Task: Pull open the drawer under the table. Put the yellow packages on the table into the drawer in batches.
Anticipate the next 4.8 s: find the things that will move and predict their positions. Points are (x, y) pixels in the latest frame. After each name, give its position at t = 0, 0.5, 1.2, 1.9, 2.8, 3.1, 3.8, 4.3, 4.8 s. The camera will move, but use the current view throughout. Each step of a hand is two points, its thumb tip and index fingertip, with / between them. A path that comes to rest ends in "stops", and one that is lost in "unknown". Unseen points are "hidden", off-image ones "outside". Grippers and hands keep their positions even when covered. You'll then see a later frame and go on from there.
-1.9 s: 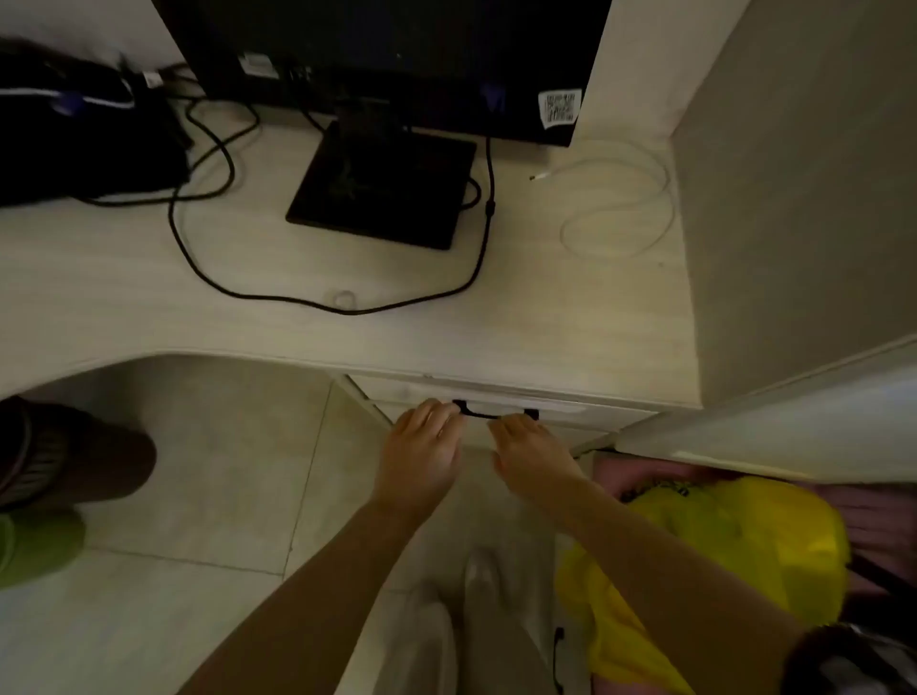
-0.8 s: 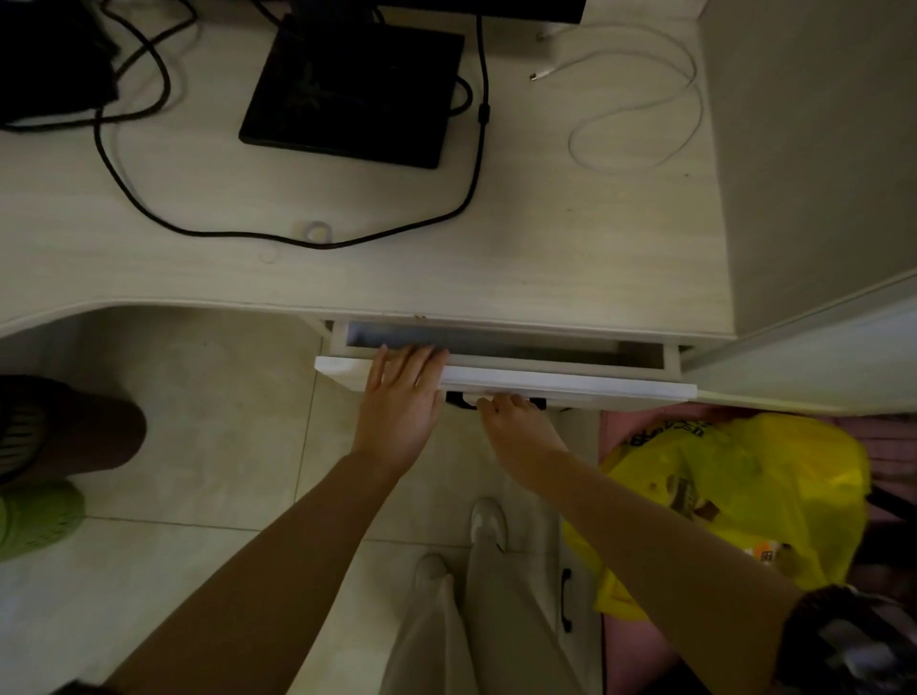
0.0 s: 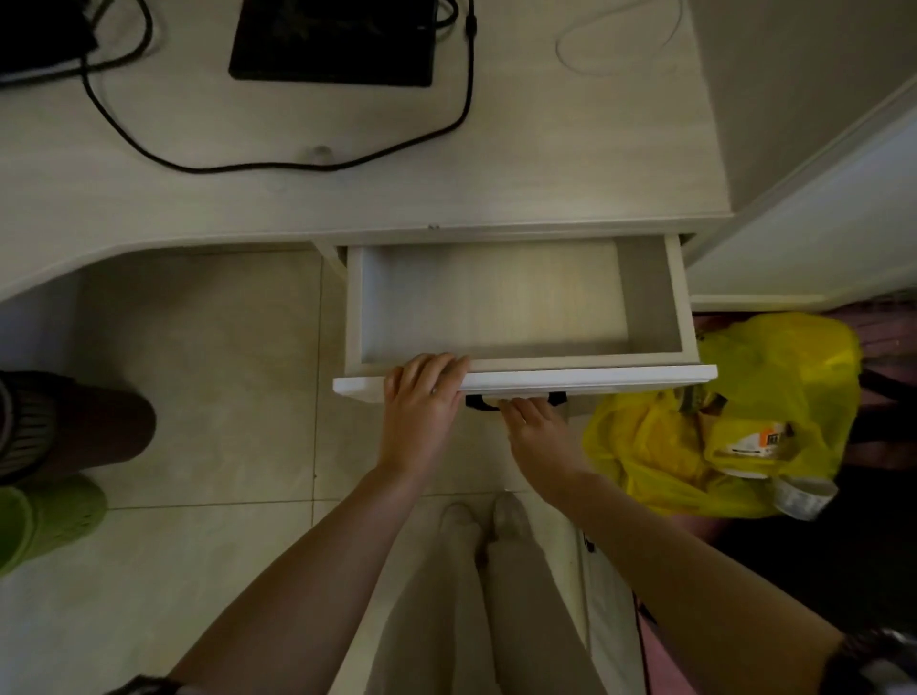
white wooden drawer with black handle: (519, 315) (516, 325) (511, 326) (533, 299) (533, 299) hidden hidden hidden hidden
left hand: (459, 391)/(460, 361) (461, 451)/(467, 421) (459, 485)/(467, 457) (295, 596)/(289, 565) outside outside outside outside outside
right hand: (523, 463)/(513, 420) (526, 484)/(510, 442) (540, 524)/(517, 469) (400, 531)/(379, 492) outside outside outside outside outside

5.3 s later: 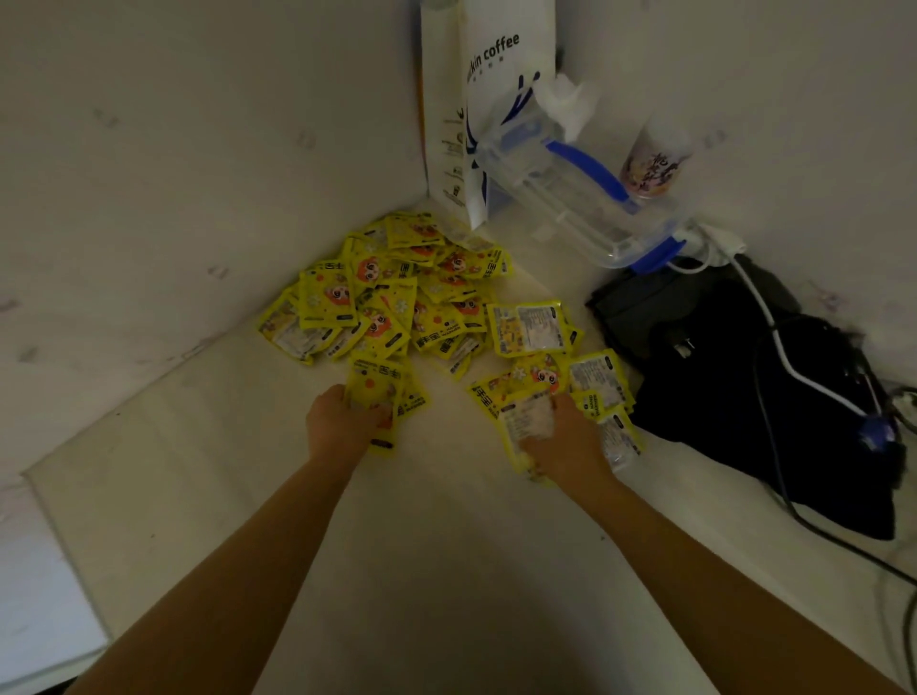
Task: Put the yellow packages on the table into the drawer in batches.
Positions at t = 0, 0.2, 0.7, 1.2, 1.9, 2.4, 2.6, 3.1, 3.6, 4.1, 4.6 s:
small bunch of yellow packets, cartoon side up: (380, 398) (378, 389) (389, 382) (392, 384) (415, 403) (425, 415) (427, 414) (421, 397) (393, 375) (405, 376) (447, 478)
bunch of yellow packets, white label side up: (529, 426) (550, 389) (542, 385) (540, 385) (555, 412) (546, 386) (545, 357) (533, 341) (529, 347) (536, 341) (589, 477)
left hand: (387, 407)/(363, 416) (383, 388)/(368, 395) (405, 376)/(369, 382) (413, 374)/(387, 384) (422, 414)/(400, 396) (428, 416)/(396, 402) (431, 416)/(401, 401) (426, 394)/(402, 380) (401, 365)/(374, 354) (410, 356)/(381, 357) (455, 461)/(427, 447)
right hand: (524, 436)/(546, 403) (533, 388)/(563, 373) (530, 382)/(586, 364) (523, 375)/(558, 372) (532, 407)/(565, 406) (553, 392)/(564, 363) (553, 368)/(559, 336) (534, 352)/(546, 321) (530, 359)/(529, 318) (538, 350)/(547, 309) (587, 476)/(605, 464)

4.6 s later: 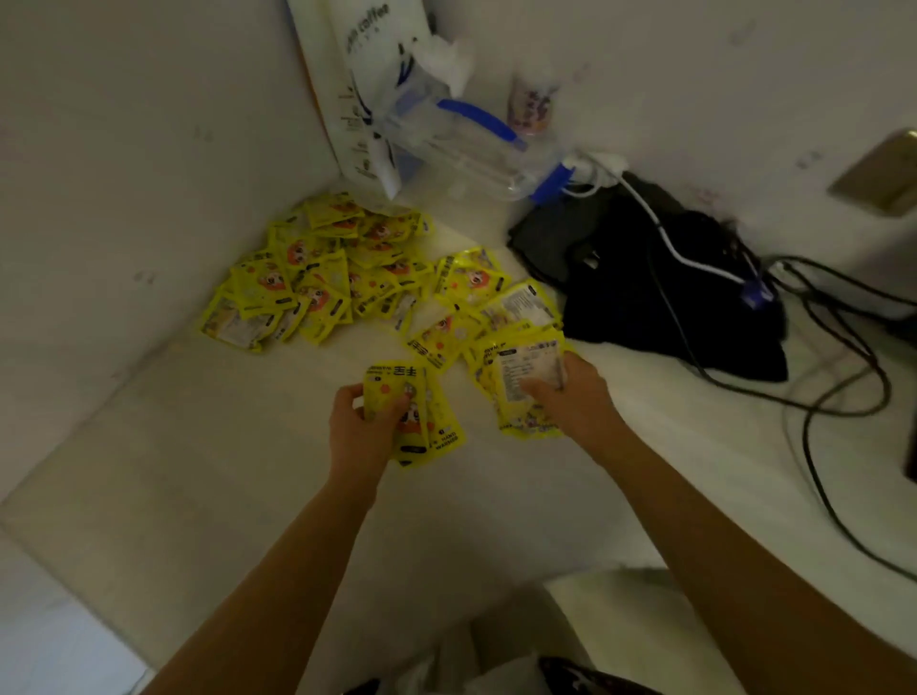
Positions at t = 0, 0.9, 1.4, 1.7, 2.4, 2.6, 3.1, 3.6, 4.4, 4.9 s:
small bunch of yellow packets, cartoon side up: (405, 411) outside outside outside outside outside outside outside outside outside
bunch of yellow packets, white label side up: (527, 380) outside outside outside outside outside outside outside outside outside
left hand: (409, 393)/(382, 389) outside/(633, 689) outside outside outside outside outside outside outside outside
right hand: (523, 377)/(539, 367) outside outside outside outside outside outside outside outside outside

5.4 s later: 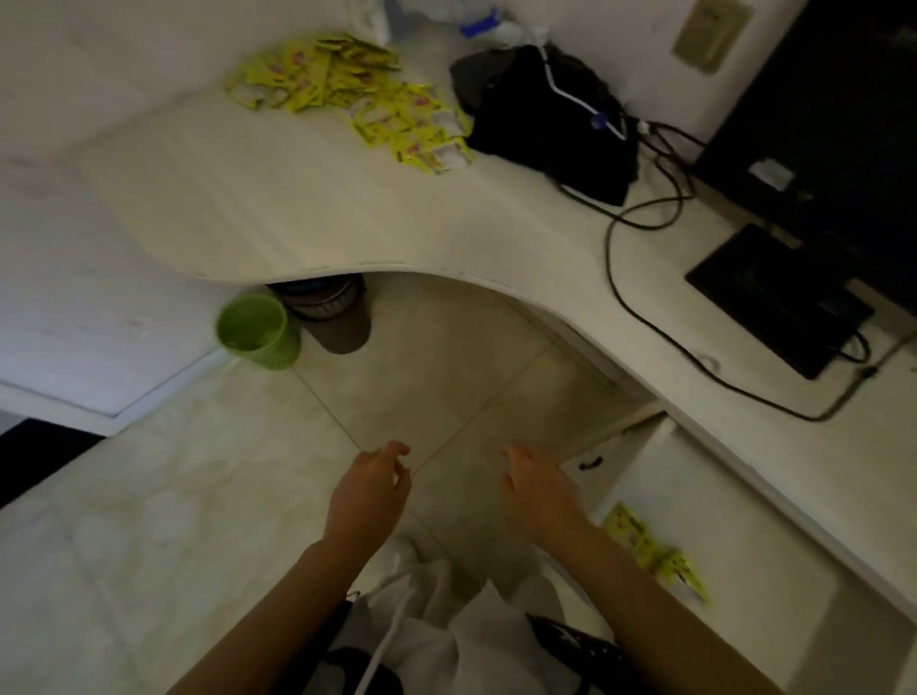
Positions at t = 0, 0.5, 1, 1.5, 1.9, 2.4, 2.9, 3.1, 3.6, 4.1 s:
small stack of yellow packets, white label side up: hidden (246, 88) (246, 88) (246, 88) (246, 88) (240, 75) (240, 102) (246, 128) (251, 151) (247, 152)
fanned bunch of yellow packets with cartoon girl: hidden hidden hidden hidden hidden hidden (356, 61) (349, 72) (340, 78) (345, 89)
left hand: (405, 461)/(409, 443) (288, 343)/(290, 330) (279, 208)/(281, 204) (271, 142)/(274, 142) (244, 99)/(245, 101) (258, 86)/(257, 76) (262, 118)/(264, 86) (259, 147)/(262, 112) (238, 148)/(230, 134) (241, 145)/(224, 130)
right hand: (506, 464)/(505, 449) (379, 319)/(382, 311) (357, 183)/(357, 176) (348, 121)/(351, 119) (343, 81)/(351, 83) (332, 68)/(350, 59) (320, 92)/(335, 75) (316, 103)/(331, 97) (328, 83)/(336, 80) (333, 96)/(350, 79)

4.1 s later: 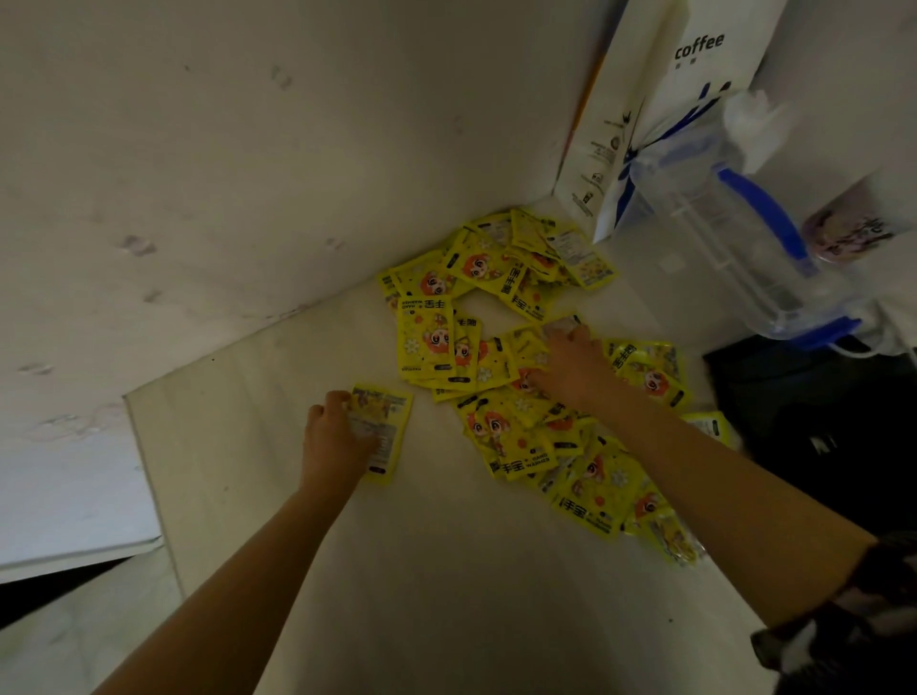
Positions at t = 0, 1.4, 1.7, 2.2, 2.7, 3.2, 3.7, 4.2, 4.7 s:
small stack of yellow packets, white label side up: (375, 430) (410, 332) (405, 337) (400, 353) (431, 352) (439, 353) (436, 399) (464, 488) (511, 636)
fanned bunch of yellow packets with cartoon girl: (542, 355) (552, 340) (557, 332) (577, 333) (520, 350) (516, 350) (582, 383) (611, 536) outside
left hand: (371, 438)/(350, 398) (406, 331)/(393, 325) (414, 338)/(393, 329) (412, 353)/(407, 353) (439, 357)/(436, 353) (448, 354)/(444, 352) (440, 394)/(438, 394) (468, 478)/(471, 470) (520, 625)/(523, 613)
right hand: (524, 373)/(549, 328) (555, 353)/(561, 315) (558, 343)/(563, 304) (571, 324)/(574, 334) (510, 340)/(526, 340) (503, 342)/(516, 343) (578, 369)/(581, 361) (625, 519)/(626, 495) outside

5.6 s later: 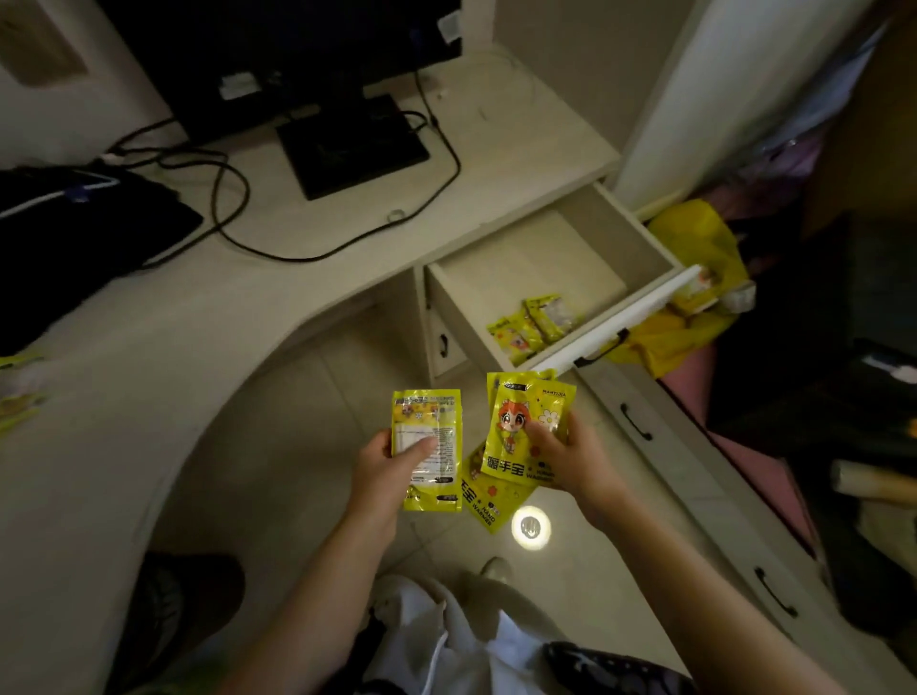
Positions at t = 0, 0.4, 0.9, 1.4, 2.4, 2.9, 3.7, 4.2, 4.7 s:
small stack of yellow packets, white label side up: (428, 449) (507, 385) (516, 293) (554, 280) (567, 304) (568, 307) (568, 307) hidden hidden
fanned bunch of yellow packets with cartoon girl: (521, 437) (596, 381) (598, 267) (609, 232) (594, 284) (595, 287) (595, 287) hidden hidden
left hand: (435, 444)/(426, 436) (516, 375)/(507, 374) (521, 284)/(519, 286) (554, 271)/(553, 276) (565, 307)/(564, 311) (536, 303)/(534, 299) (452, 540)/(439, 538) (269, 664)/(258, 658) (6, 650)/(0, 645)
right hand: (528, 421)/(528, 414) (603, 366)/(602, 362) (603, 251)/(601, 249) (609, 222)/(605, 225) (609, 271)/(608, 275) (599, 253)/(591, 247) (471, 439)/(459, 439) (283, 545)/(282, 536) (29, 534)/(20, 524)

